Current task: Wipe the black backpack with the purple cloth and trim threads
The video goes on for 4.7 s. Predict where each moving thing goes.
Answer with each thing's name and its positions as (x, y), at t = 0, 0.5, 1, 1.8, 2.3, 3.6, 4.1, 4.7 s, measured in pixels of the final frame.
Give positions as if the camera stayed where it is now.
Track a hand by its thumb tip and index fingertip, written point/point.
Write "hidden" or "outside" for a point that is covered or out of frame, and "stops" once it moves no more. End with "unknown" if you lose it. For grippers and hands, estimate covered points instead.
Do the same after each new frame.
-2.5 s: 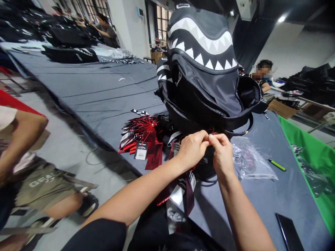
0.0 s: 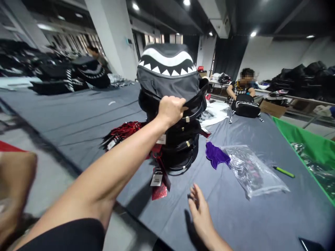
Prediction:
black backpack with shark-teeth print: (170, 80) (219, 88) (192, 216) (179, 233) (175, 249) (174, 231) (173, 230) (168, 208)
purple cloth: (216, 155) (216, 155) (216, 155) (216, 155) (216, 155) hidden (224, 200) (216, 187)
right hand: (189, 193)/(191, 181) (215, 168)/(190, 167) (245, 193)/(242, 182) (213, 244)/(235, 203) (218, 221)/(215, 204) unknown

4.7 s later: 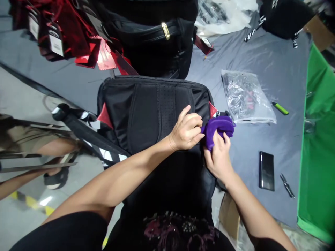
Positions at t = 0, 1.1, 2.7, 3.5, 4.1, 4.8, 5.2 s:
black backpack with shark-teeth print: (157, 139) (160, 128) (165, 140) (161, 135) (160, 135) (161, 135) (159, 129)

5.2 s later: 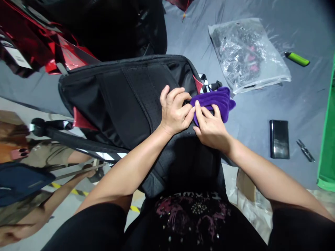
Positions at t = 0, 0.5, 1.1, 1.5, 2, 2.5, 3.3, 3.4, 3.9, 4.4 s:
black backpack with shark-teeth print: (144, 122) (148, 126) (147, 122) (148, 125) (146, 123) (150, 156) (212, 198) (208, 201) (199, 176) (201, 165)
purple cloth: (214, 104) (213, 98) (216, 100) (218, 98) (214, 104) (233, 98) (239, 97) stops
left hand: (194, 111)/(189, 113) (191, 112)/(187, 114) (192, 111)/(188, 113) (189, 111)/(188, 114) (189, 112)/(188, 114) (169, 125)/(159, 113) (191, 168)/(185, 161) (188, 174)/(184, 164) (189, 127)/(193, 84) (186, 131)/(189, 88)
right hand: (198, 129)/(196, 106) (205, 115)/(199, 99) (203, 117)/(199, 113) (197, 115)/(196, 119) (206, 111)/(200, 113) (239, 135)/(289, 85) (231, 174)/(228, 157) (211, 173)/(201, 159) (202, 156)/(196, 157) (189, 127)/(186, 91)

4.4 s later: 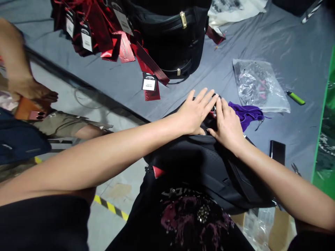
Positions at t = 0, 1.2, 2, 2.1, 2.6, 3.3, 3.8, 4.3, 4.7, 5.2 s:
black backpack with shark-teeth print: (212, 159) (214, 156) (206, 158) (206, 156) (206, 157) (204, 152) (201, 152) (200, 150) (199, 150) (201, 153)
purple cloth: (246, 115) hidden (218, 109) (219, 108) (216, 111) (217, 115) (215, 113) (211, 121) stops
left hand: (205, 129)/(218, 96) (201, 123)/(210, 94) (195, 113)/(206, 95) (195, 112)/(206, 94) (194, 114)/(206, 94) (197, 118)/(206, 94) (196, 116)/(206, 94) (196, 111)/(205, 94) (198, 115)/(204, 93) (199, 116)/(205, 91)

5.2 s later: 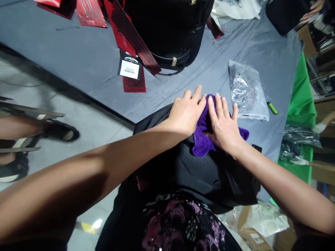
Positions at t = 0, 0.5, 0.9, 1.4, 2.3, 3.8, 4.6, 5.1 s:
black backpack with shark-teeth print: (198, 164) (195, 163) (193, 163) (202, 165) (199, 160) (205, 165) (212, 168) (204, 163)
purple cloth: (212, 129) (211, 128) (211, 129) (215, 129) (214, 128) (232, 136) (232, 138) (223, 129)
left hand: (197, 122)/(206, 95) (195, 122)/(205, 96) (199, 124)/(209, 94) (196, 124)/(206, 95) (192, 110)/(203, 97) (186, 132)/(205, 95) (182, 123)/(194, 91) (179, 120)/(192, 91)
right hand: (200, 126)/(205, 97) (200, 125)/(208, 96) (201, 124)/(207, 97) (230, 122)/(226, 111) (207, 136)/(205, 139) (206, 138)/(205, 140) (209, 137)/(206, 141) (197, 133)/(192, 133)

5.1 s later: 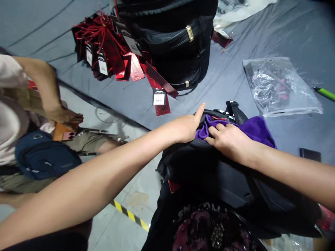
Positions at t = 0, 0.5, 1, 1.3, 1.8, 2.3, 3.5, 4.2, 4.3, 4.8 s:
black backpack with shark-teeth print: (225, 171) (229, 167) (232, 174) (232, 171) (230, 171) (234, 170) (239, 170) (236, 170) (237, 174) (232, 173)
purple cloth: (243, 132) (247, 134) (245, 135) (242, 131) (237, 127) (240, 127) (241, 125) (234, 123) (237, 125) (247, 130)
left hand: (195, 131)/(204, 102) (196, 130)/(203, 103) (196, 134)/(204, 103) (198, 128)/(204, 104) (193, 124)/(194, 109) (194, 122)/(196, 111) (194, 122)/(196, 113) (195, 123)/(195, 113) (196, 123)/(195, 112) (195, 138)/(199, 100)
right hand: (215, 140)/(211, 140) (217, 141)/(213, 141) (217, 140)/(213, 138) (210, 138)/(204, 135) (205, 137)/(201, 132) (205, 136)/(204, 131) (207, 138)/(201, 132) (204, 138)/(199, 132) (206, 140)/(202, 133) (223, 139)/(221, 138)

